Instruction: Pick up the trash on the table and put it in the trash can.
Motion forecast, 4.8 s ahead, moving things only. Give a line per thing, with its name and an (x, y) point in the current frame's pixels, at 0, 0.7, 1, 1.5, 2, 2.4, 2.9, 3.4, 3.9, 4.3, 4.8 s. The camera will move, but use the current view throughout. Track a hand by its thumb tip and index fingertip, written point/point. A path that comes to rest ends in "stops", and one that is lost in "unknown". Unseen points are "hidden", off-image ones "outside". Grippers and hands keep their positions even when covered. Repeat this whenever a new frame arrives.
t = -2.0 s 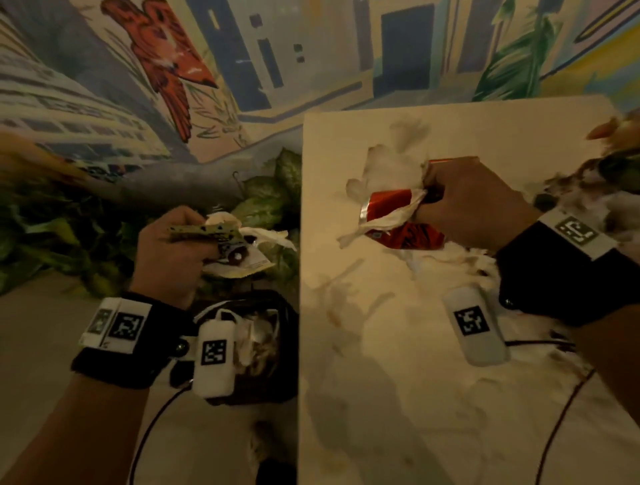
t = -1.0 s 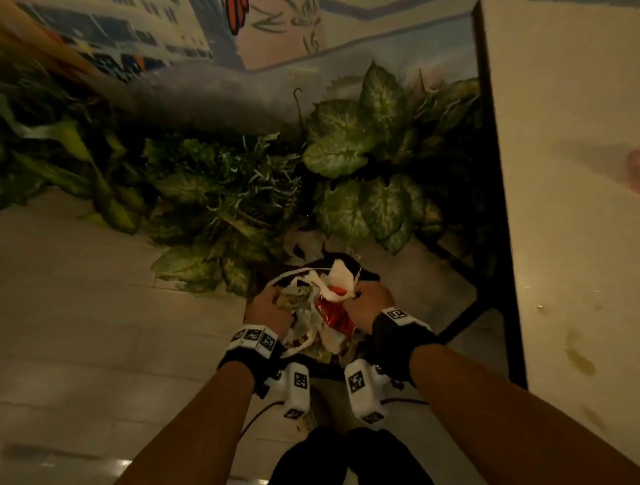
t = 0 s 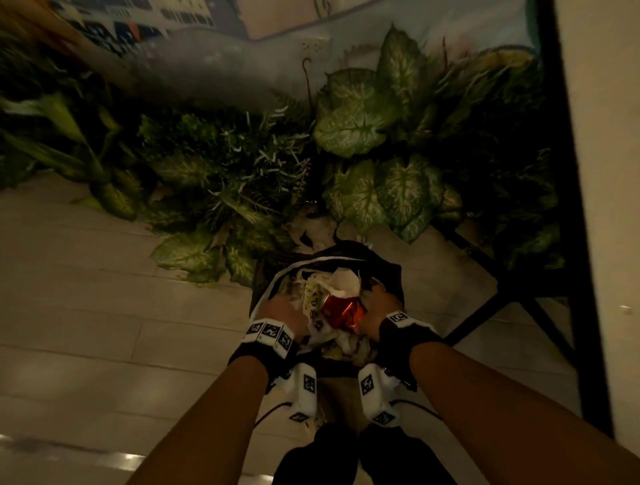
giraffe-print wrapper with dark scrap: hidden outside outside outside outside outside outside hidden outside (358, 230) (315, 282)
pink and zebra-striped wrappers: hidden outside outside outside outside outside outside outside outside (508, 257) (387, 281)
left hand: (304, 312)/(296, 314) (557, 215)/(560, 227) outside outside outside outside outside unknown
right hand: (350, 321)/(374, 289) outside outside outside outside outside outside outside outside (517, 316)/(537, 301) (378, 309)/(380, 309)

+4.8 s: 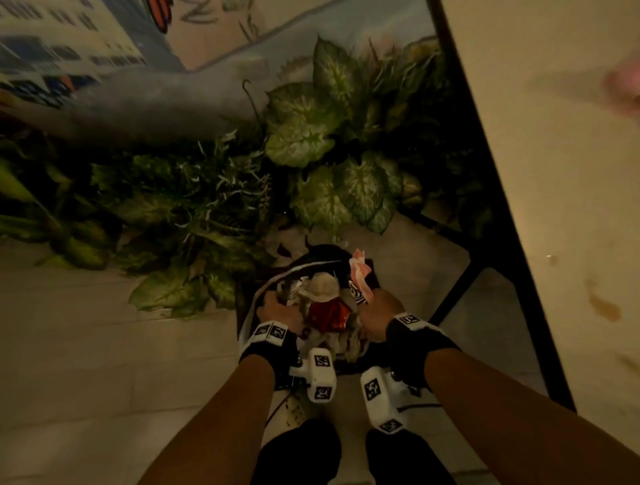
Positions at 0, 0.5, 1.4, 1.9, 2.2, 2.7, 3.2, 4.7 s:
pink and zebra-striped wrappers: (360, 277) (349, 277) (349, 290) stops
left hand: (293, 300)/(275, 290) (308, 326)/(288, 306) (309, 291)/(315, 284) outside outside outside outside outside
right hand: (357, 304)/(359, 304) (338, 307)/(341, 290) (391, 369)/(375, 344) outside outside outside outside outside

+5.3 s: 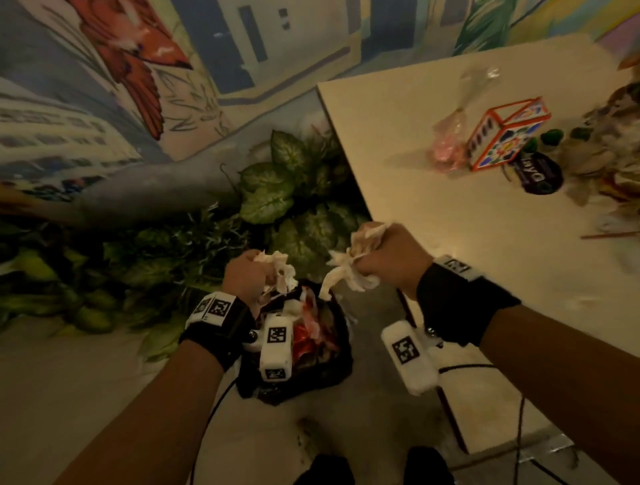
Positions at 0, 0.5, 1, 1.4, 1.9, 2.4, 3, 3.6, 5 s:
small crumpled white tissue: (279, 272) (264, 328) (267, 334) (270, 332) hidden hidden hidden hidden hidden
large crumpled white tissue: (350, 264) (299, 317) (284, 322) (292, 323) (292, 323) hidden hidden hidden hidden
white paper strips with red straw: (610, 235) (610, 235) (610, 235) (610, 235) (610, 235) (610, 235) (610, 235) (610, 235) outside
left hand: (270, 277)/(271, 250) (259, 330)/(258, 332) (294, 344)/(281, 331) (264, 339)/(260, 329) (310, 276)/(321, 274) (527, 259)/(536, 252) (614, 321)/(589, 269) (600, 299)/(607, 303) outside
right hand: (355, 267)/(365, 260) (296, 319)/(299, 314) (275, 331)/(284, 315) (291, 337)/(285, 313) (388, 293)/(374, 286) (636, 253)/(617, 248) outside outside outside

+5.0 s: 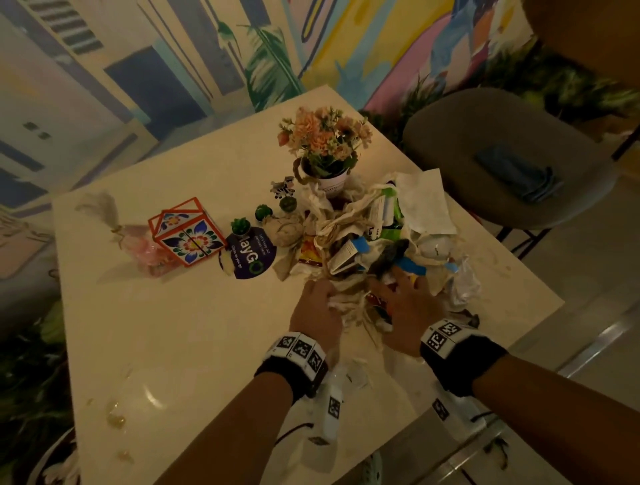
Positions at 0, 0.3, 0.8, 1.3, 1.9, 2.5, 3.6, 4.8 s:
white paper strips with red straw: (345, 300) (349, 293) (304, 293) (238, 280) outside outside (69, 463) hidden
orange and blue snack packet: (392, 288) (376, 295) (388, 266) (368, 224) (63, 306) outside (83, 449) hidden
left hand: (335, 308)/(338, 291) (353, 322)/(362, 295) (300, 289)/(298, 287) (233, 276)/(229, 271) outside outside (58, 474)/(61, 460) (168, 324)/(167, 320)
right hand: (381, 331)/(369, 279) (365, 313)/(364, 278) (375, 290)/(377, 243) (341, 245)/(352, 225) (30, 349)/(22, 325) outside outside/(84, 432) (311, 325)/(317, 304)

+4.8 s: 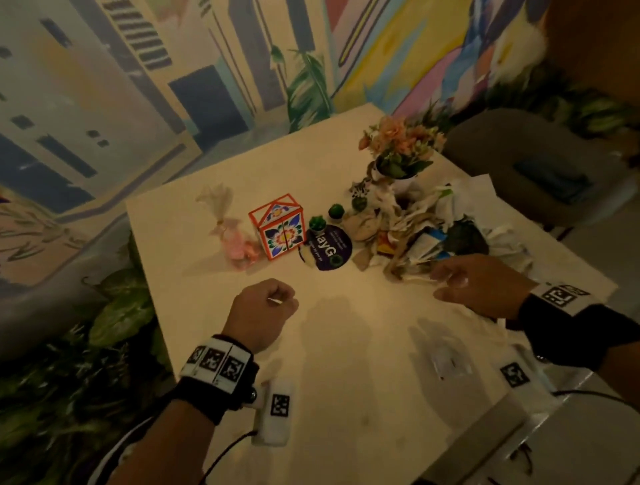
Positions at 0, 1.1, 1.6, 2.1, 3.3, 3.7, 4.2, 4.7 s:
crumpled brown paper: (402, 245) (378, 248) (336, 264) (205, 349) outside outside (143, 479) outside
blue and white carton: (427, 246) (434, 242) (441, 189) (337, 263) (86, 443) (133, 456) (180, 458) (163, 472)
left hand: (296, 300)/(295, 297) (378, 259)/(371, 238) (347, 274)/(344, 248) (204, 372)/(211, 335) outside outside outside/(127, 478) outside/(92, 483)
right hand: (433, 297)/(430, 281) (442, 247)/(426, 238) (428, 208)/(424, 197) (323, 287)/(318, 276) (70, 465)/(71, 457) (133, 466)/(128, 459) (170, 480)/(180, 439) outside/(159, 441)

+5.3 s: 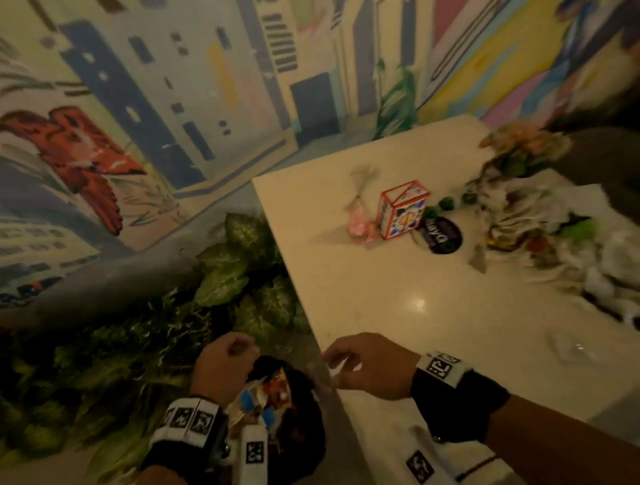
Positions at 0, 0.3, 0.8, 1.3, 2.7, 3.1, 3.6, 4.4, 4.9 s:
wad of white paper scraps: (503, 210) (503, 210) (503, 210) (502, 216) (497, 218) (508, 219) (471, 220) (389, 299) (322, 310)
green and white wrapper with paper strips: (560, 220) (560, 220) (560, 220) (568, 214) (569, 217) (569, 224) (580, 206) (529, 255) (472, 278)
left hand: (255, 349)/(255, 347) (375, 299)/(377, 297) (465, 272)/(464, 267) (536, 220)/(510, 192) (529, 212)/(528, 203) (532, 223)/(540, 208) (516, 216)/(514, 199) (411, 293)/(399, 294) (344, 306)/(339, 309)
right hand: (329, 377)/(322, 361) (503, 313)/(491, 302) (596, 271)/(585, 258) (607, 217)/(594, 201) (595, 211)/(588, 191) (596, 217)/(583, 198) (611, 198)/(608, 173) (562, 274)/(545, 240) (494, 310)/(483, 275)

